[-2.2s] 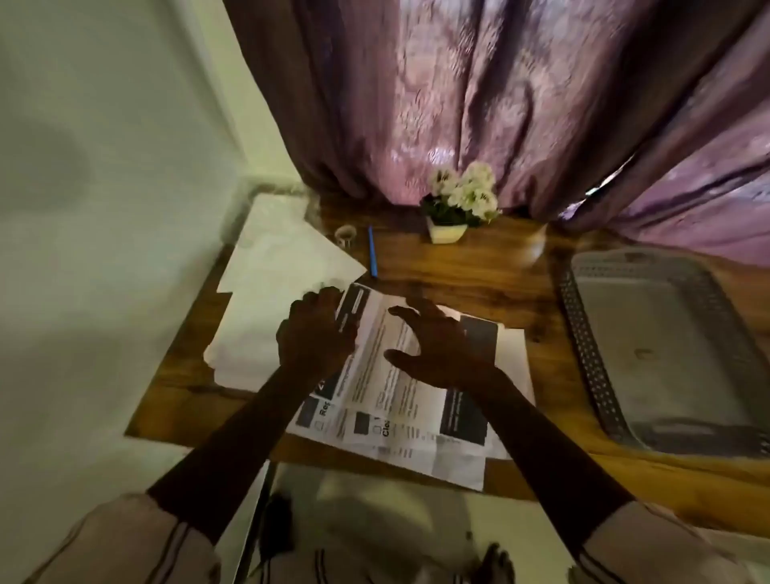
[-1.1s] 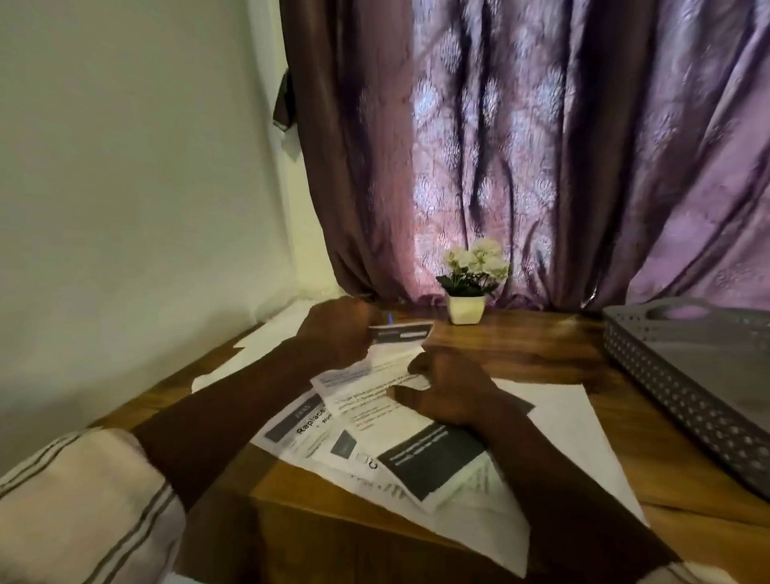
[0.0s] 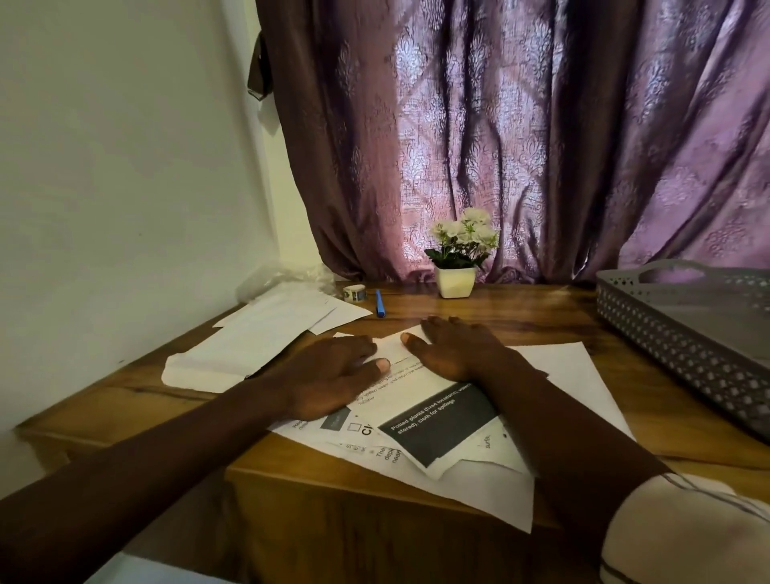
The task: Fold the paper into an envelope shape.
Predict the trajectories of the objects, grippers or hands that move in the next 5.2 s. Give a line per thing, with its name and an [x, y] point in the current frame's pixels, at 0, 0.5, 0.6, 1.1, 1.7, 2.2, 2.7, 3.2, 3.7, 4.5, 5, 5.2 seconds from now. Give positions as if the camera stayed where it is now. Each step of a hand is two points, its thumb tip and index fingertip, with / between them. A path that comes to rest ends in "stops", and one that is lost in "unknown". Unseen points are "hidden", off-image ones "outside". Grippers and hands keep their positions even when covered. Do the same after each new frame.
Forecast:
printed sheet with wide black band: [415, 391] [411, 366] [421, 346] [436, 335] [412, 331] [409, 318] [426, 307] [425, 333] [409, 339] [380, 345] [406, 326] [406, 326]
white envelope with yellow flap strip: [247, 341] [247, 341] [247, 341] [247, 341] [247, 341] [247, 341] [247, 341] [247, 341] [247, 341] [287, 317] [395, 229] [498, 239]
left hand: [389, 366]/[380, 346] [389, 362]/[385, 325] [390, 335]/[399, 297] [432, 331]/[451, 302] [429, 291]/[418, 305] [420, 301]/[417, 280] [416, 310]/[417, 298] [431, 302]/[416, 312] [407, 314]/[374, 328] [311, 332]/[278, 326] [372, 252]/[366, 243] [478, 299]/[457, 277]
right hand: [403, 335]/[422, 316] [415, 316]/[433, 294] [435, 294]/[454, 275] [456, 321]/[457, 315] [453, 299]/[457, 304] [467, 276]/[468, 281] [462, 299]/[459, 287] [437, 297]/[442, 311] [454, 292]/[465, 306] [409, 333]/[412, 337] [414, 272]/[412, 292] [459, 254]/[446, 271]

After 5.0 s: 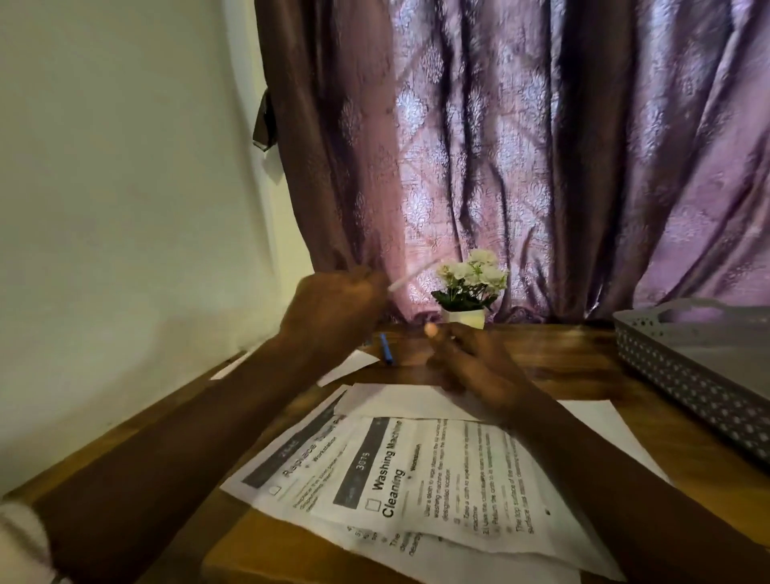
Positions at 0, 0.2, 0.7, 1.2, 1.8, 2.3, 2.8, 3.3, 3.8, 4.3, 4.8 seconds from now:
white envelope with yellow flap strip: [403, 279] [512, 288] [510, 337] [493, 310] [444, 365] [451, 372] [447, 377] [444, 372] [438, 378] [440, 382] [461, 360]
left hand: [380, 302]/[373, 293] [494, 351]/[470, 327] [477, 402]/[485, 325] [439, 330]/[445, 320] [431, 358]/[437, 350] [422, 363]/[427, 345] [419, 319]/[420, 353] [421, 352]/[419, 349] [414, 326]/[438, 354] [418, 348]/[425, 358] [388, 331]/[379, 335]
right hand: [425, 325]/[423, 343] [470, 302]/[457, 318] [549, 330]/[532, 325] [506, 316]/[562, 316] [439, 344]/[466, 297] [421, 409]/[438, 316] [417, 404]/[440, 325] [407, 407]/[426, 316] [412, 410]/[422, 325] [413, 406]/[425, 343] [450, 373]/[467, 328]

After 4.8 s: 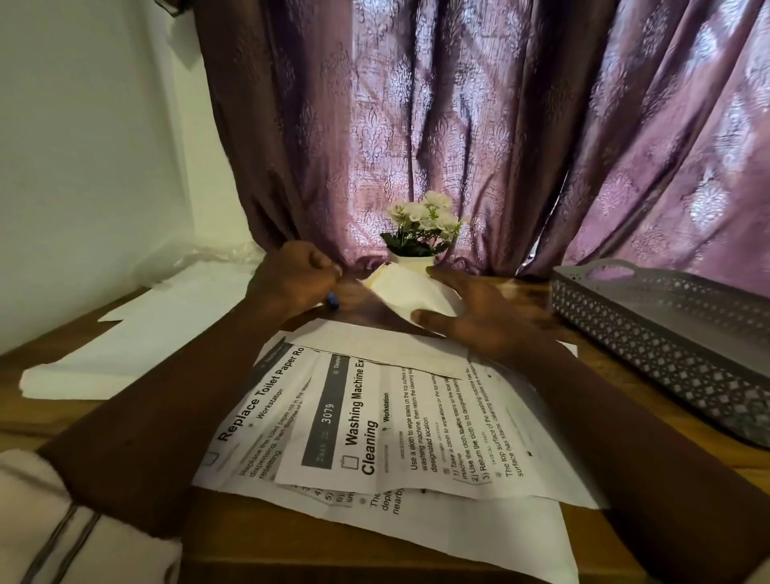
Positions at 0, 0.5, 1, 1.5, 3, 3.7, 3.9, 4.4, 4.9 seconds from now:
printed sheet with wide black band: [383, 347] [395, 340] [311, 255] [322, 325] hidden hidden hidden hidden hidden
white envelope with yellow flap strip: [427, 303] [442, 304] [441, 306] [417, 324] [405, 336] [404, 342] stops
left hand: [341, 270]/[329, 275] [384, 345]/[365, 328] [284, 226]/[292, 222] [346, 309]/[348, 298] [361, 325]/[350, 301] [324, 306]/[312, 306] [331, 306]/[328, 300] [340, 341]/[357, 316] [349, 352]/[350, 324]
right hand: [411, 317]/[426, 272] [426, 318]/[437, 264] [418, 323]/[431, 264] [394, 342]/[388, 279] [358, 351]/[362, 297] [360, 342]/[359, 315] [362, 342]/[362, 314] [384, 326]/[400, 313] [388, 330]/[405, 319]

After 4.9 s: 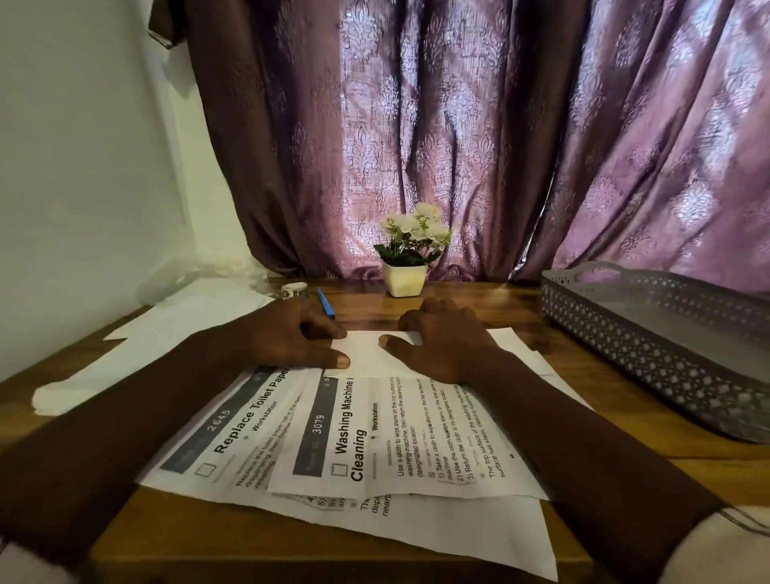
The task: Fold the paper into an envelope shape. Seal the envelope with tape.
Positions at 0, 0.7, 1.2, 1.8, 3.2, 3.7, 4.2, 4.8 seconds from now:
white envelope with yellow flap strip: [397, 352] [351, 298] [364, 343] [398, 346] [369, 344] stops
small patterned tape roll: [294, 290] [294, 290] [294, 290] [294, 290] [381, 303] [378, 322] [373, 324] [358, 306]
left hand: [345, 362]/[346, 335] [335, 310]/[319, 292] [360, 331]/[350, 342] [378, 355]/[374, 328] [374, 309]/[372, 314] [374, 307]/[380, 314] [371, 296]/[383, 305] [358, 280]/[355, 317]
right hand: [382, 339]/[400, 328] [388, 297]/[405, 288] [367, 355]/[364, 330] [420, 335]/[456, 317] [387, 313]/[377, 278] [391, 324]/[386, 310] [394, 312]/[390, 317] [393, 301]/[391, 292]

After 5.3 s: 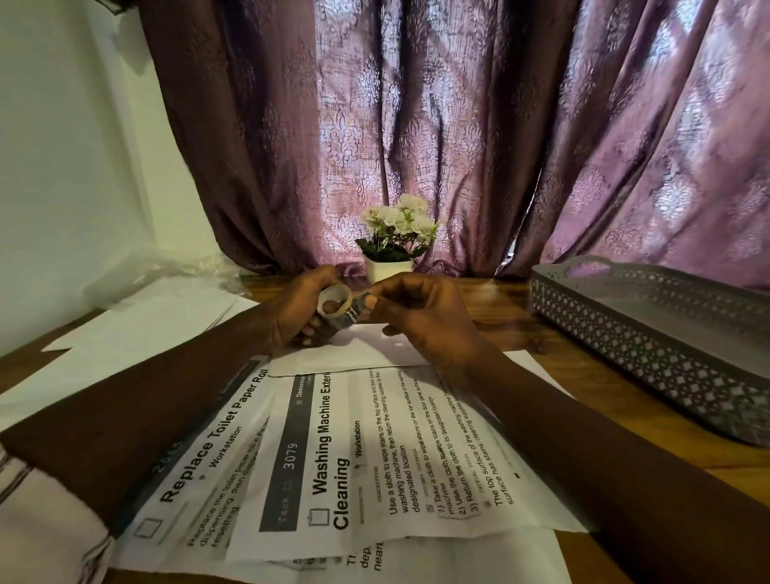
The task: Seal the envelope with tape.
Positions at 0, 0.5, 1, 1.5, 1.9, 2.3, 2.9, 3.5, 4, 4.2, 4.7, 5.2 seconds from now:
white envelope with yellow flap strip: [359, 353] [359, 353] [359, 353] [359, 353] [398, 350] [395, 346] [404, 347] stops
small patterned tape roll: [338, 306] [331, 300] [298, 289] [335, 307] stops
small piece of patterned tape: hidden [384, 277] [373, 313] [374, 315] [421, 315] [437, 322] [444, 325] [444, 326] hidden hidden hidden [445, 326]
left hand: [336, 280]/[333, 319] [329, 278]/[323, 312] [303, 289]/[280, 285] [341, 313]/[341, 289] [405, 345]/[403, 328] [406, 343]/[404, 332] stops
right hand: [372, 301]/[368, 297] [390, 279]/[389, 275] [379, 312]/[378, 312] [381, 313]/[380, 312] [429, 311]/[425, 310] [444, 317]/[442, 321] [447, 318]/[443, 321] [449, 319]/[443, 325] [438, 327]/[442, 328] [451, 323]/[447, 319] [453, 332]/[452, 320] [451, 342]/[452, 330]

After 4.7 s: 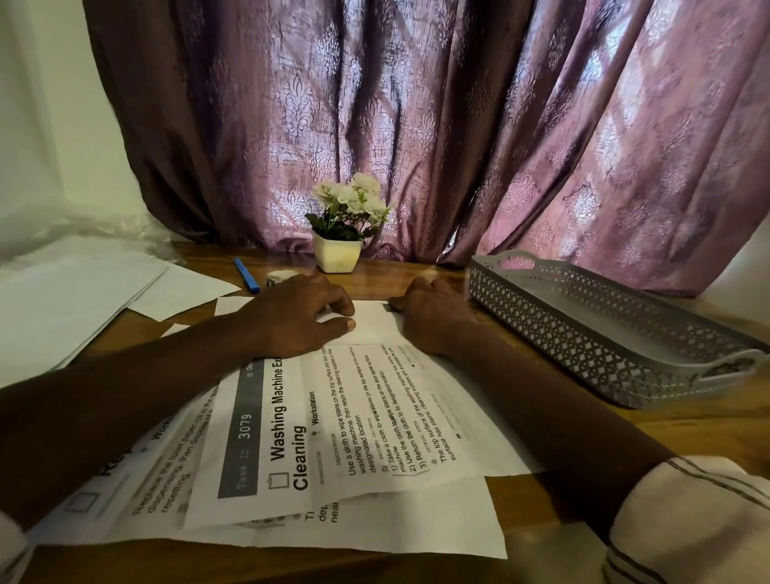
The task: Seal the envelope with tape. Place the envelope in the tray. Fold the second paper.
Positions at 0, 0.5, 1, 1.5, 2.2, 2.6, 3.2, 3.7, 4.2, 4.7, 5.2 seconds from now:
white envelope with yellow flap strip: [361, 323] [359, 322] [358, 321] [354, 307] [598, 225] [592, 318] [592, 327] stops
small piece of patterned tape: hidden [391, 305] [391, 305] [394, 284] [700, 224] hidden hidden hidden hidden hidden hidden
printed sheet titled Washing Machine Exterior Cleaning: [355, 412] [355, 412] [355, 412] [355, 412] [355, 412] [355, 412] [398, 444] [415, 358] [364, 327] [350, 376] [357, 357]
left hand: [355, 324]/[354, 314] [353, 323]/[351, 312] [355, 320]/[350, 305] [353, 313]/[341, 262] [442, 381]/[441, 356] [437, 380]/[435, 364] [396, 319]/[374, 320] [359, 297]/[342, 304] [319, 252]/[315, 238] [393, 312]/[390, 272] [329, 274]/[321, 279]
right hand: [397, 311]/[396, 300] [396, 320]/[397, 309] [389, 289]/[409, 279] [383, 289]/[402, 252] [721, 217]/[739, 221] [639, 323]/[656, 299] [383, 375]/[373, 342] [381, 315]/[404, 290] [410, 258]/[411, 266] [380, 293]/[381, 278] [390, 287]/[395, 282]

